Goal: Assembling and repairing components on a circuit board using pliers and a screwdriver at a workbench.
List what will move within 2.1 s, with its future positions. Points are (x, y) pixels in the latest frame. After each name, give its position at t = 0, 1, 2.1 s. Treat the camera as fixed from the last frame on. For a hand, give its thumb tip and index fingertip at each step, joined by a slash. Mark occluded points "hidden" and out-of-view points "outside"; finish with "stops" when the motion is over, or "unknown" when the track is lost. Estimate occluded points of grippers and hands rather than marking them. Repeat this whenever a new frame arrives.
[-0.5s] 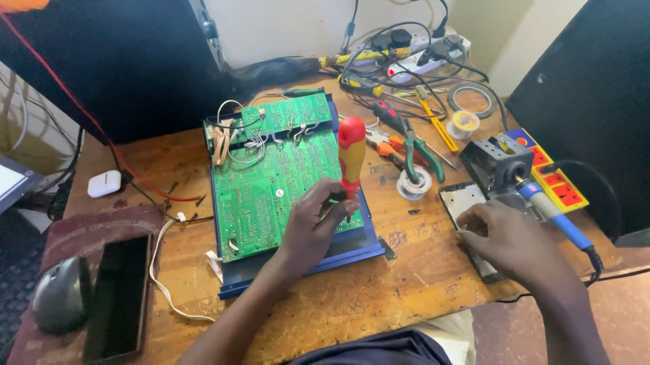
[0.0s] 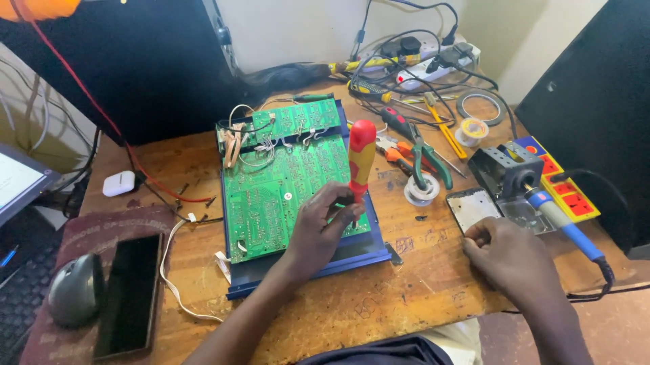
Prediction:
red and yellow screwdriver: (360, 165) (280, 113) (276, 123)
left hand: (360, 207)/(361, 201) (314, 137)/(310, 134) (307, 145)/(303, 141)
right hand: (467, 244)/(468, 246) (360, 174)/(356, 163) (342, 188)/(341, 162)

